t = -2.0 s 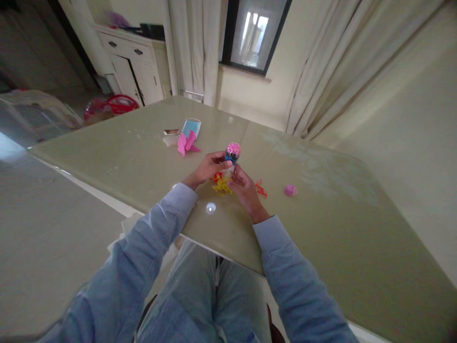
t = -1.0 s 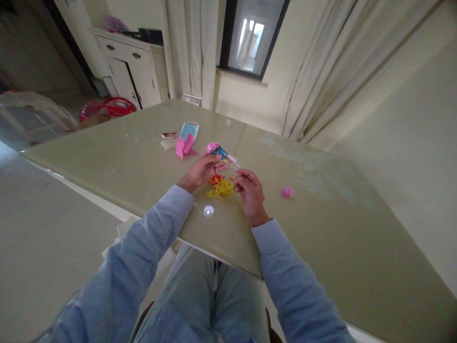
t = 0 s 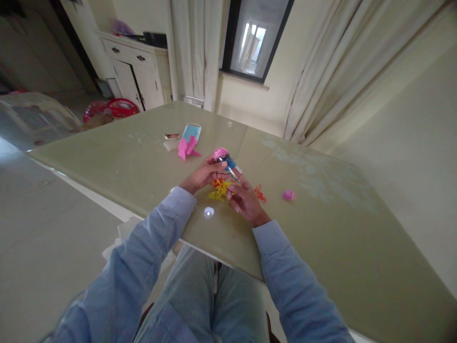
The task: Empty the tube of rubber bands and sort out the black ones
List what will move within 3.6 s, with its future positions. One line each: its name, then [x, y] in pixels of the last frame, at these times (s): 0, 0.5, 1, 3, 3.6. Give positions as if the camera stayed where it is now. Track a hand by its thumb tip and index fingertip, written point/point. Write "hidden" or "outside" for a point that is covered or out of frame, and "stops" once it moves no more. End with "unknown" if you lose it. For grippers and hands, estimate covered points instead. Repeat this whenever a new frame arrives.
left hand: [228, 165]/[226, 158] [230, 168]/[231, 162] [230, 169]/[230, 163] [231, 168]/[235, 152] [228, 163]/[232, 151]
right hand: [230, 186]/[227, 169] [226, 190]/[224, 170] [230, 188]/[227, 172] [224, 188]/[234, 162] [222, 189]/[232, 162]

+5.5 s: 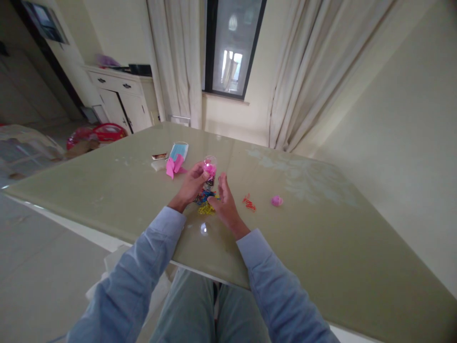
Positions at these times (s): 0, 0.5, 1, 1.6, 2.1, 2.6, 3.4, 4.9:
clear plastic tube: [209, 173] [202, 165] [206, 167] [209, 173] [206, 172] [204, 168] [213, 176] [202, 167]
left hand: [210, 173]/[211, 164] [201, 167]/[201, 160] [202, 166]/[205, 164] [212, 172]/[208, 170] [207, 169]/[203, 168] [204, 166]/[203, 164] [216, 180]/[215, 167] [198, 163]/[199, 164]
right hand: [206, 199]/[219, 172] [216, 192]/[218, 183] [218, 190]/[215, 179] [214, 198]/[212, 177] [212, 200]/[208, 181] [220, 196]/[211, 191] [210, 194]/[225, 172] [222, 189]/[221, 185]

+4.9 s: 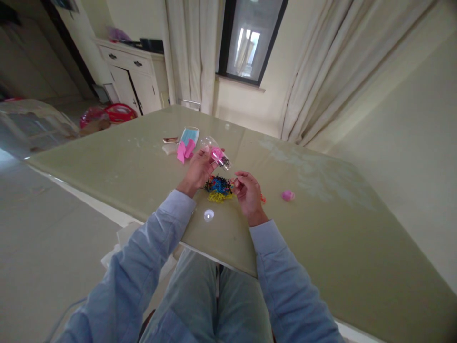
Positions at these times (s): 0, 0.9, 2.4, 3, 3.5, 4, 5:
clear plastic tube: [216, 153] [223, 162] [227, 162] [227, 162] [223, 157] [222, 157] [210, 152]
left hand: [213, 148]/[213, 149] [226, 162]/[224, 155] [229, 164]/[227, 151] [229, 164]/[227, 149] [223, 160]/[223, 144] [222, 159]/[221, 144] [210, 145]/[206, 147]
right hand: [236, 177]/[235, 173] [223, 183]/[224, 163] [224, 185]/[235, 162] [222, 185]/[234, 161] [216, 186]/[230, 160] [214, 185]/[228, 159] [223, 179]/[223, 174]

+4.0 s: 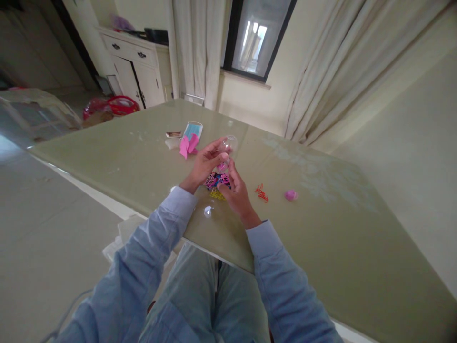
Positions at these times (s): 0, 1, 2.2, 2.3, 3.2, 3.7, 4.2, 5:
clear plastic tube: [227, 153] [215, 148] [227, 153] [232, 158] [216, 150] [228, 158] [271, 194] [363, 219]
left hand: [227, 156]/[226, 140] [214, 140]/[210, 142] [229, 155]/[225, 143] [232, 159]/[228, 146] [211, 141]/[215, 142] [222, 154]/[221, 146] [260, 205]/[252, 188] [281, 215]/[280, 209]
right hand: [217, 182]/[233, 156] [226, 176]/[226, 171] [232, 176]/[240, 163] [225, 179]/[234, 160] [240, 175]/[248, 161] [232, 181]/[238, 167] [285, 199]/[282, 192] [350, 215]/[350, 212]

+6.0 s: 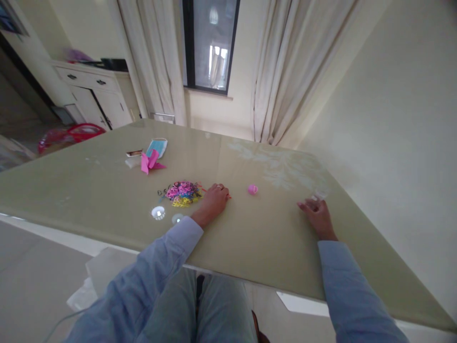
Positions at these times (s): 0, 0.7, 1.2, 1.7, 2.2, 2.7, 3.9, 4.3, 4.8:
clear plastic tube: [316, 200] [314, 200] [314, 201] [264, 204] stops
small bunch of orange rubber bands: [227, 195] [220, 188] [175, 185] hidden hidden hidden hidden hidden hidden
left hand: [227, 195]/[227, 196] [218, 187]/[221, 190] [177, 182]/[179, 183] [197, 190]/[185, 177] [193, 194]/[194, 188] [171, 185]/[169, 179] [183, 201]/[182, 185] [174, 183]/[177, 177] [171, 202]/[177, 182]
right hand: [298, 202]/[308, 196] [299, 204]/[307, 198] [297, 206]/[303, 203] [264, 215]/[267, 200] stops

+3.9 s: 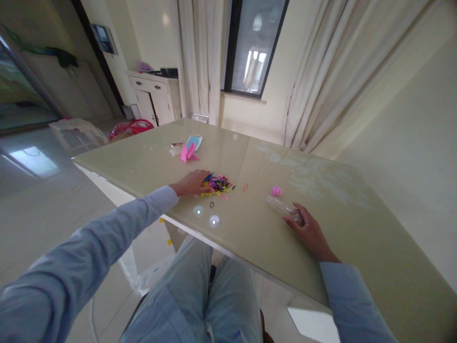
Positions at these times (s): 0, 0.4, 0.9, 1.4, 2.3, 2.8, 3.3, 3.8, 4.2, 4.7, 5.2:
clear plastic tube: [285, 210] [284, 209] [285, 209] [286, 210] [284, 209] [286, 210] [292, 208] [289, 208] [292, 208] [295, 207] [323, 210]
pile of multicolored rubber bands: [214, 184] [213, 182] [212, 183] [216, 185] [213, 185] [214, 184] [217, 186] [216, 184] [215, 184] [216, 184] [203, 180]
left hand: [211, 189]/[212, 176] [206, 173]/[209, 168] [202, 187]/[208, 172] [220, 183]/[214, 167] [206, 171]/[207, 164] [212, 191]/[209, 175] [218, 196]/[225, 181] [211, 172]/[206, 164] [211, 194]/[212, 176] [209, 191]/[210, 172] [244, 191]/[248, 188]
right hand: [285, 216]/[291, 203] [286, 215]/[291, 203] [285, 216]/[291, 204] [286, 215]/[292, 204] [285, 215]/[290, 205] [286, 216]/[291, 205] [290, 213]/[294, 205] [290, 214]/[294, 206] [292, 213]/[295, 205] [294, 212]/[298, 207] [316, 208]/[316, 211]

